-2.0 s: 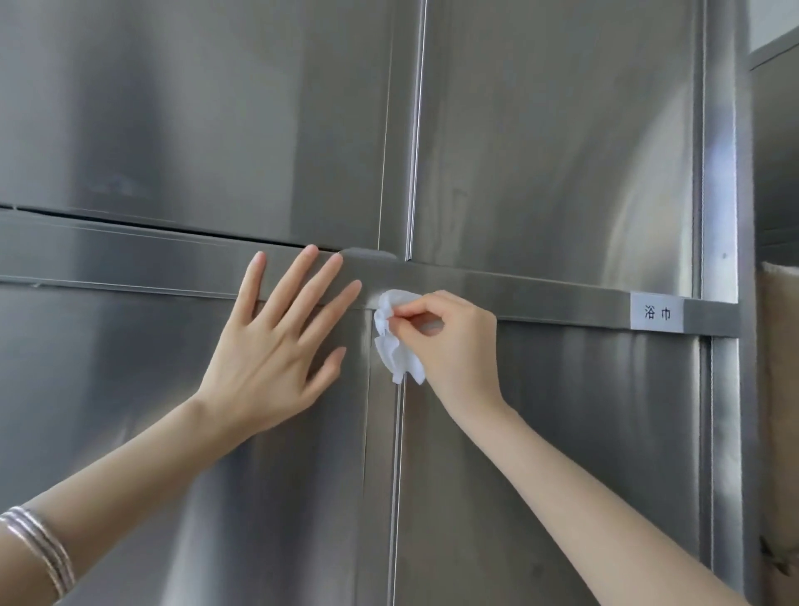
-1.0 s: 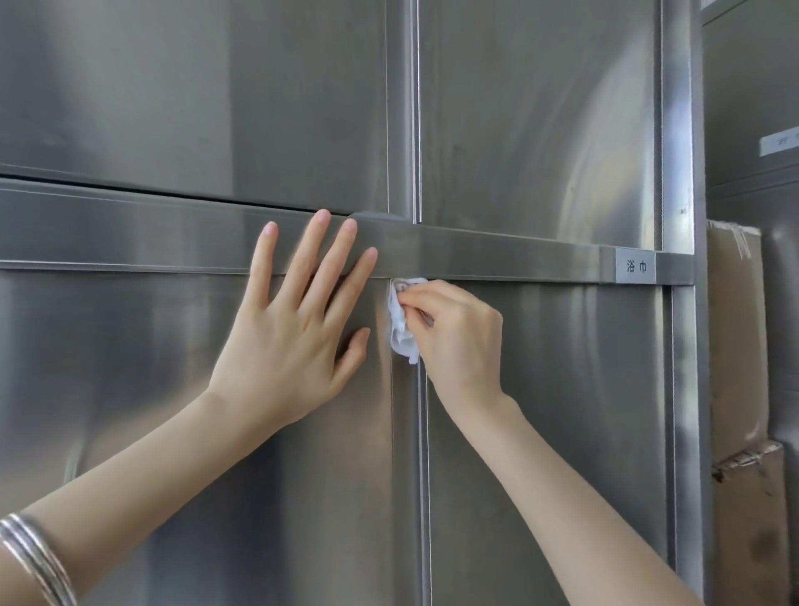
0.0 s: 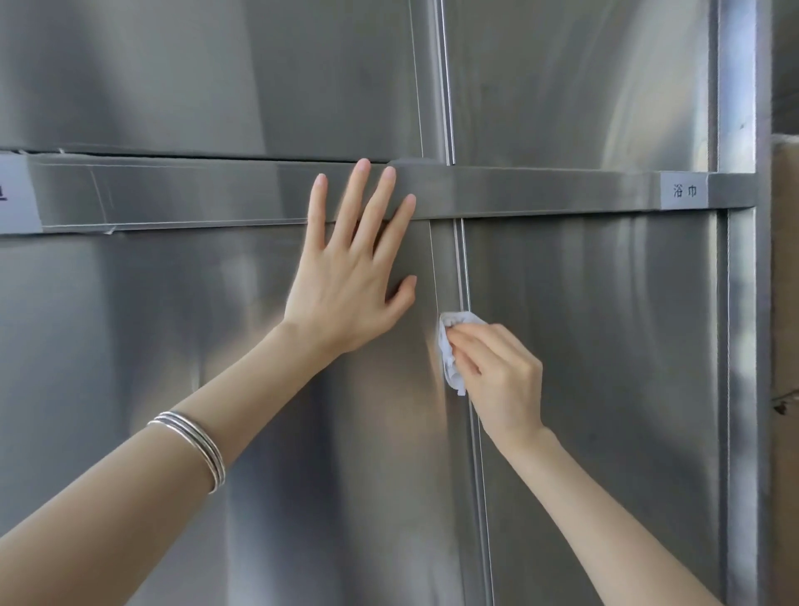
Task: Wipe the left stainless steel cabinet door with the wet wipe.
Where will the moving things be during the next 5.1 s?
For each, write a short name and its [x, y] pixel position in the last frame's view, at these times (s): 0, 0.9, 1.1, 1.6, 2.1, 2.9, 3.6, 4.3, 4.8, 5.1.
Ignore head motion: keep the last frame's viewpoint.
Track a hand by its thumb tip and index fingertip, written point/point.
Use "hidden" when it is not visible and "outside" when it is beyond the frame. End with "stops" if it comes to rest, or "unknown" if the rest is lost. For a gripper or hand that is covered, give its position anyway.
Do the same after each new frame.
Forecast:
white wet wipe: [454, 350] [466, 521] [463, 499] [469, 587] outside outside outside outside outside outside
left hand: [409, 270]/[402, 192] [429, 432]/[436, 398] [434, 433]/[437, 400] [448, 510]/[446, 480] [446, 602]/[460, 555] outside/[459, 559] outside/[459, 560] [448, 604]/[456, 558] [444, 601]/[459, 544] [442, 604]/[455, 547]
right hand: [479, 337]/[452, 344] [481, 516]/[464, 511] [474, 490]/[461, 488] [479, 584]/[466, 579] outside outside outside outside outside outside

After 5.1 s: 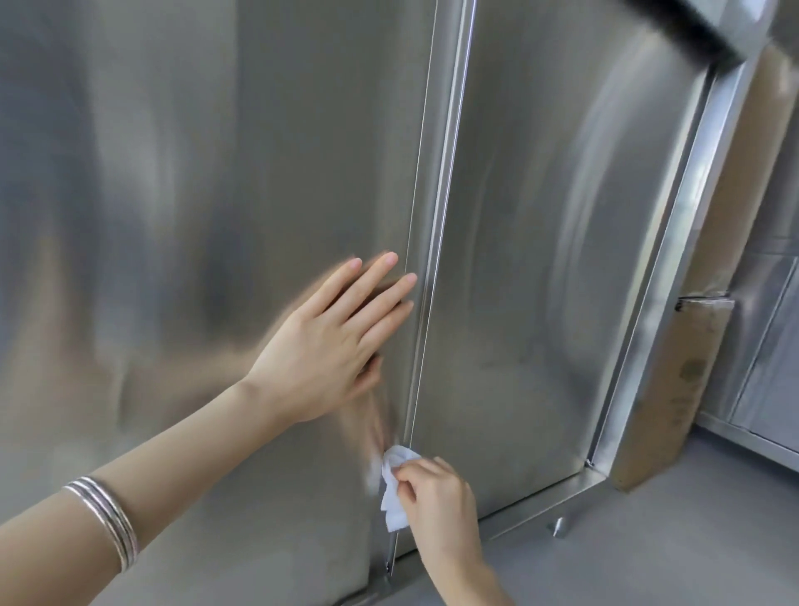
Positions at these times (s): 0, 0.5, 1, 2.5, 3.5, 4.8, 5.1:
white wet wipe: [396, 485] [569, 353] [647, 286] [698, 118] [676, 102] [691, 93] [682, 114]
stainless steel sliding cabinet door: [549, 256] [549, 256] [549, 256] [480, 217] [439, 223] [418, 243] [418, 243]
left hand: [372, 340]/[397, 286] [457, 330]/[461, 314] [574, 289]/[589, 254] [647, 158]/[665, 114] [630, 152]/[645, 107] [631, 150]/[639, 95] [631, 149]/[641, 93]
right hand: [403, 507]/[398, 499] [583, 348]/[563, 351] [652, 286]/[644, 284] [707, 121]/[702, 122] [681, 108]/[687, 82] [667, 96]/[679, 71] [666, 122]/[671, 98]

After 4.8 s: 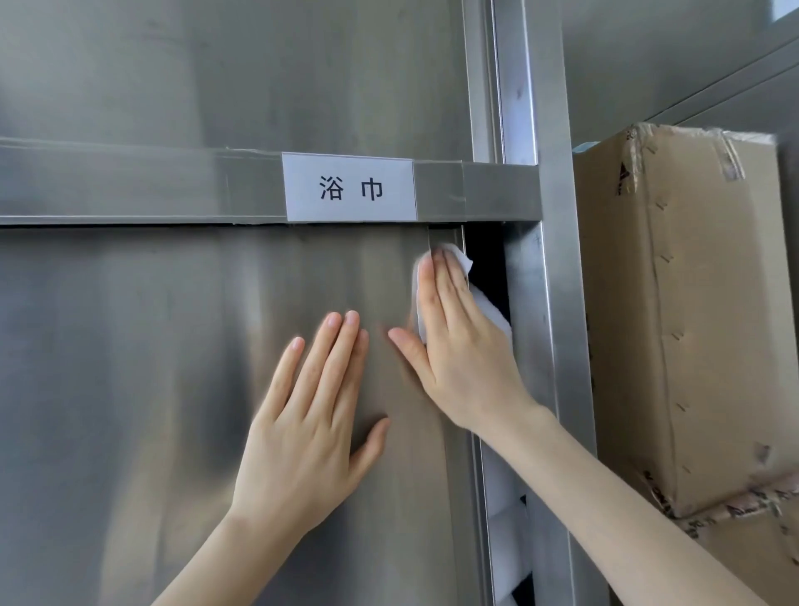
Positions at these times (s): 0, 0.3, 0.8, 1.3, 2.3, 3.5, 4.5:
white wet wipe: [453, 294] [454, 324] [447, 301] [438, 294] outside outside outside
left hand: [375, 403]/[349, 327] [375, 401]/[350, 325] [374, 401]/[347, 325] [376, 401]/[350, 324] outside/[398, 583] outside outside
right hand: [396, 319]/[435, 260] [419, 351]/[438, 299] [399, 324]/[437, 266] [404, 320]/[442, 258] outside/[469, 602] outside outside

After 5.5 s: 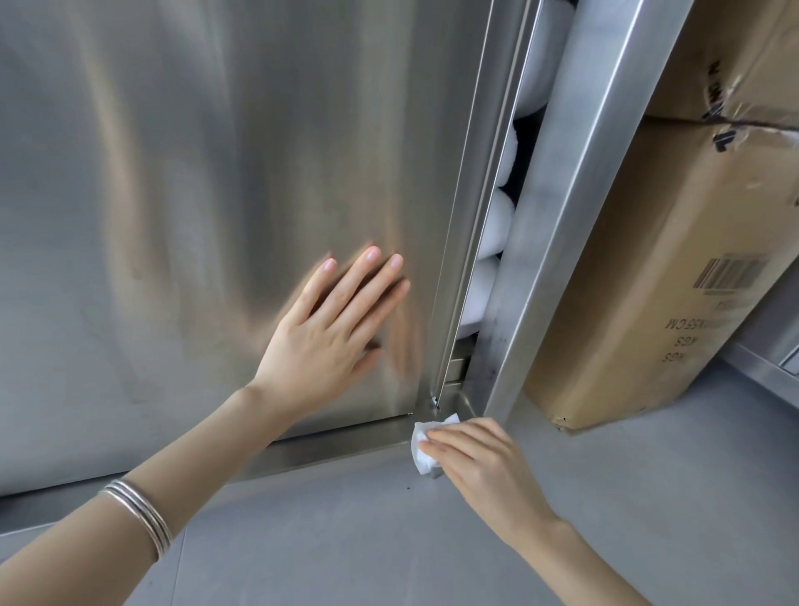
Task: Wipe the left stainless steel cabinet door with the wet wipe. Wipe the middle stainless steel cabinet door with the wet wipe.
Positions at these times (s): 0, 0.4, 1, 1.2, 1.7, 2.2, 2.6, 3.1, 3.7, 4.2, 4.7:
white wet wipe: [431, 445] [538, 440] [542, 443] [563, 430] outside hidden hidden hidden hidden hidden hidden
stainless steel sliding cabinet door: [218, 144] [257, 152] [267, 154] [283, 151] [283, 151] [283, 151] hidden hidden hidden hidden hidden
left hand: [374, 330]/[400, 269] [401, 332]/[432, 267] [401, 327]/[442, 267] [409, 340]/[439, 286] outside unknown
right hand: [445, 461]/[424, 448] [545, 452]/[531, 438] [546, 454]/[535, 443] [568, 447]/[561, 435] outside unknown

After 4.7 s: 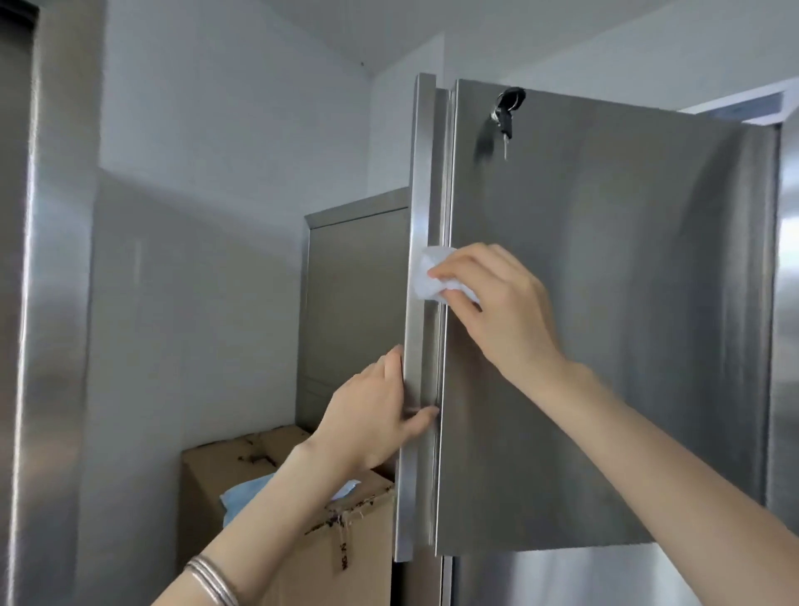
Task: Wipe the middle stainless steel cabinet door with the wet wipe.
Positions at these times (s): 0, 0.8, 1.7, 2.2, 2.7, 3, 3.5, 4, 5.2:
white wet wipe: [437, 276] [436, 206] [439, 151] [438, 123] [437, 113] [437, 152] [431, 240] [423, 277] [428, 295]
hinged steel cabinet door with key: [605, 325] [610, 333] [600, 315] [601, 318] [606, 323] [603, 327] [601, 333] [589, 322] [583, 323]
left hand: [436, 394]/[411, 347] [466, 318]/[418, 279] [463, 327]/[407, 263] [457, 326]/[428, 311] [460, 328]/[426, 314] [460, 326]/[424, 312] [451, 365]/[417, 377] [442, 380]/[404, 398] [400, 215]/[414, 239]
right hand: [457, 288]/[440, 275] [449, 234]/[438, 202] [465, 179]/[434, 152] [460, 140]/[437, 127] [471, 128]/[447, 125] [449, 158]/[433, 154] [450, 254]/[434, 241] [441, 283]/[421, 282] [441, 306]/[423, 293]

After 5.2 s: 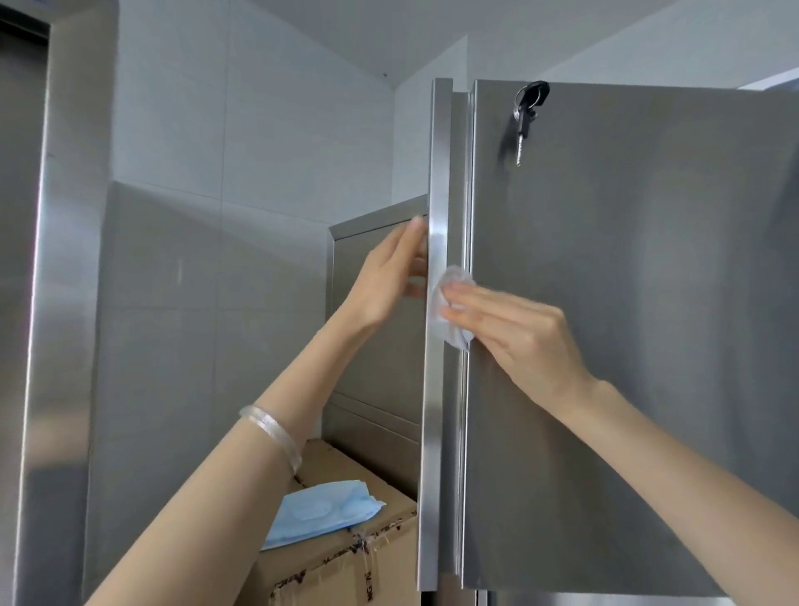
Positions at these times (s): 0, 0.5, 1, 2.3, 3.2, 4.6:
white wet wipe: [453, 306] [440, 403] [437, 432] [440, 563] [438, 566] [565, 445]
hinged steel cabinet door with key: [643, 337] [654, 335] [641, 324] [622, 326] [613, 330] [604, 343]
left hand: [420, 218]/[436, 244] [450, 237]/[427, 263] [448, 242]/[427, 273] [441, 354]/[411, 384] [442, 359]/[415, 389] [510, 441]/[476, 396]
right hand: [468, 318]/[448, 304] [461, 420]/[437, 403] [456, 436]/[436, 429] [464, 589]/[437, 573] [449, 577]/[441, 577] [569, 454]/[566, 439]

